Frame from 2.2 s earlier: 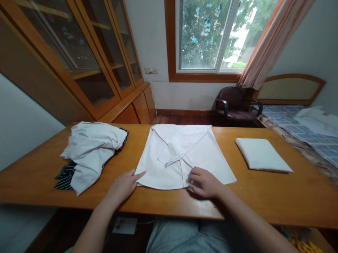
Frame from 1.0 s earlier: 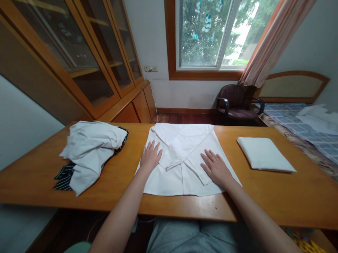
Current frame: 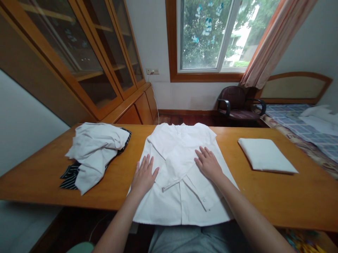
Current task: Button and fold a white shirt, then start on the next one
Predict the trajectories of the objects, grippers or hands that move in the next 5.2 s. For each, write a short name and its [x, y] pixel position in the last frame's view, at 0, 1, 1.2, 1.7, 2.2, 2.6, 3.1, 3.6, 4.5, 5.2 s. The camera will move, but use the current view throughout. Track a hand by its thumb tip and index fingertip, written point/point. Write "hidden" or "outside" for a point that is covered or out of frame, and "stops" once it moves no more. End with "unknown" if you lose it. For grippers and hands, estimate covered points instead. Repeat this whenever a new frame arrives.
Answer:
white button-up shirt: [182, 157] [182, 168] [183, 168] [183, 168] [183, 168] [184, 169] [183, 169] [183, 166] stops
left hand: [157, 168]/[153, 158] [154, 163]/[157, 156] [163, 157]/[166, 150] [167, 159]/[167, 149] [174, 161]/[175, 152] [154, 160]/[158, 156] [146, 156]/[146, 146] [146, 152]/[146, 145] [146, 152]/[145, 146] [146, 150]/[145, 145]
right hand: [196, 159]/[196, 151] [203, 167]/[202, 160] [207, 162]/[205, 157] [206, 165]/[204, 160] [202, 165]/[199, 160] [207, 163]/[203, 157] [204, 161]/[202, 154] [162, 174]/[160, 172] [164, 176]/[164, 174] [165, 202]/[166, 187]

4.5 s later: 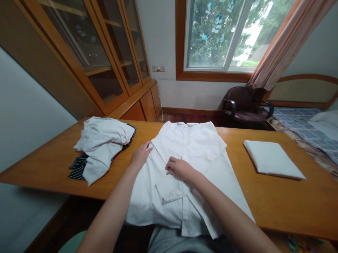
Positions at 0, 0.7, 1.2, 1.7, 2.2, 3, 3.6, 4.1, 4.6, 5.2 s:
white button-up shirt: [186, 164] [184, 164] [184, 164] [185, 164] [181, 163] [180, 163] [182, 163] [184, 166] [186, 179] [185, 183]
left hand: [151, 148]/[150, 142] [150, 146]/[149, 141] [151, 145]/[150, 141] [151, 145]/[148, 138] [145, 141]/[146, 136] [177, 172]/[177, 155] [166, 193]/[171, 170] [168, 155]/[171, 147] [169, 171]/[171, 160] [176, 147]/[174, 139]
right hand: [167, 173]/[167, 171] [168, 199]/[169, 184] [173, 196]/[180, 188] [176, 193]/[180, 190] [177, 174]/[173, 164] [202, 157]/[201, 150] [205, 155]/[205, 148] [206, 163]/[206, 154] [211, 179]/[210, 167] [198, 148]/[201, 141]

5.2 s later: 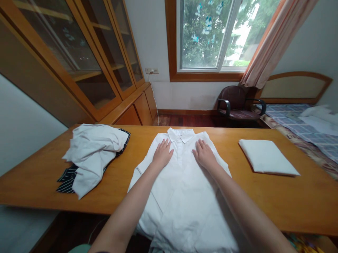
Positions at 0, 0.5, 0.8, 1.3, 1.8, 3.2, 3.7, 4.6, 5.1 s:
right hand: [194, 151]/[197, 143] [209, 143]/[211, 137] [193, 147]/[197, 140] [204, 142]/[205, 136] [206, 146]/[207, 140] [206, 146]/[207, 139] [206, 145]/[207, 139] [199, 145]/[197, 139] [194, 141]/[196, 135]

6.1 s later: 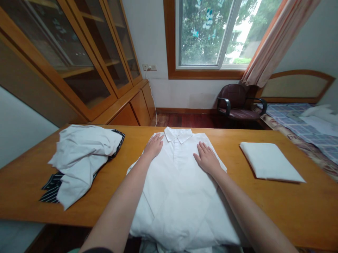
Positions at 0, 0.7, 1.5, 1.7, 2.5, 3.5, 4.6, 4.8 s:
white button-up shirt: [178, 186] [179, 186] [179, 187] [178, 187] [181, 179] [182, 174] stops
left hand: [162, 141]/[163, 136] [163, 164]/[167, 156] [154, 160]/[152, 150] [163, 161]/[162, 151] [164, 150]/[164, 143] [161, 158]/[164, 150] [140, 158]/[135, 148] [139, 156]/[136, 147]
right hand: [195, 154]/[198, 145] [199, 153]/[201, 145] [214, 154]/[214, 146] [197, 169]/[197, 157] [204, 154]/[204, 145] [203, 153]/[204, 145] [206, 152]/[205, 145] [207, 152]/[205, 145]

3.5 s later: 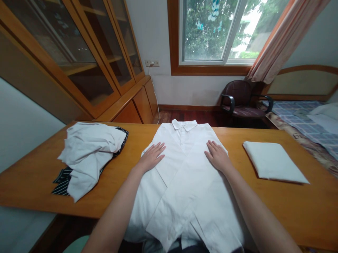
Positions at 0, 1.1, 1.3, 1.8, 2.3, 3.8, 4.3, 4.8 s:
white button-up shirt: [185, 171] [184, 173] [184, 173] [184, 174] [184, 173] [179, 163] stops
left hand: [164, 156]/[167, 147] [144, 155]/[139, 146] [142, 153]/[140, 145] [149, 157]/[151, 150] [162, 168]/[162, 158] [159, 151]/[158, 143] [164, 179]/[163, 167] [165, 183]/[163, 170]
right hand: [206, 152]/[207, 144] [209, 150]/[208, 143] [209, 150]/[208, 143] [210, 151]/[206, 147] [208, 168]/[208, 158] [204, 153]/[205, 145] [200, 165]/[193, 160] [194, 182]/[188, 181]

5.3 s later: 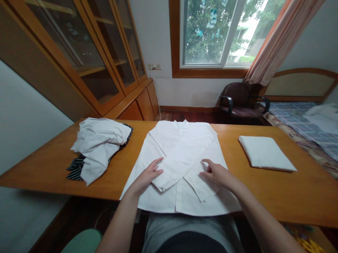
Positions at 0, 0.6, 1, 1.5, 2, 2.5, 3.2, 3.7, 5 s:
white button-up shirt: [179, 155] [179, 155] [179, 155] [179, 155] [179, 156] [179, 156] [179, 156] [180, 155] [182, 161]
left hand: [164, 170]/[163, 159] [166, 170]/[163, 159] [165, 169]/[162, 158] [165, 172]/[162, 157] [164, 184]/[164, 164] [175, 171]/[179, 160] [154, 163]/[152, 153] [159, 157]/[159, 148] [155, 158]/[150, 150]
right hand: [201, 173]/[201, 162] [203, 176]/[197, 164] [205, 177]/[199, 167] [206, 182]/[201, 177] [208, 186]/[201, 170] [195, 164]/[190, 156] [207, 160]/[207, 151] [206, 152]/[207, 145] [208, 154]/[211, 147]

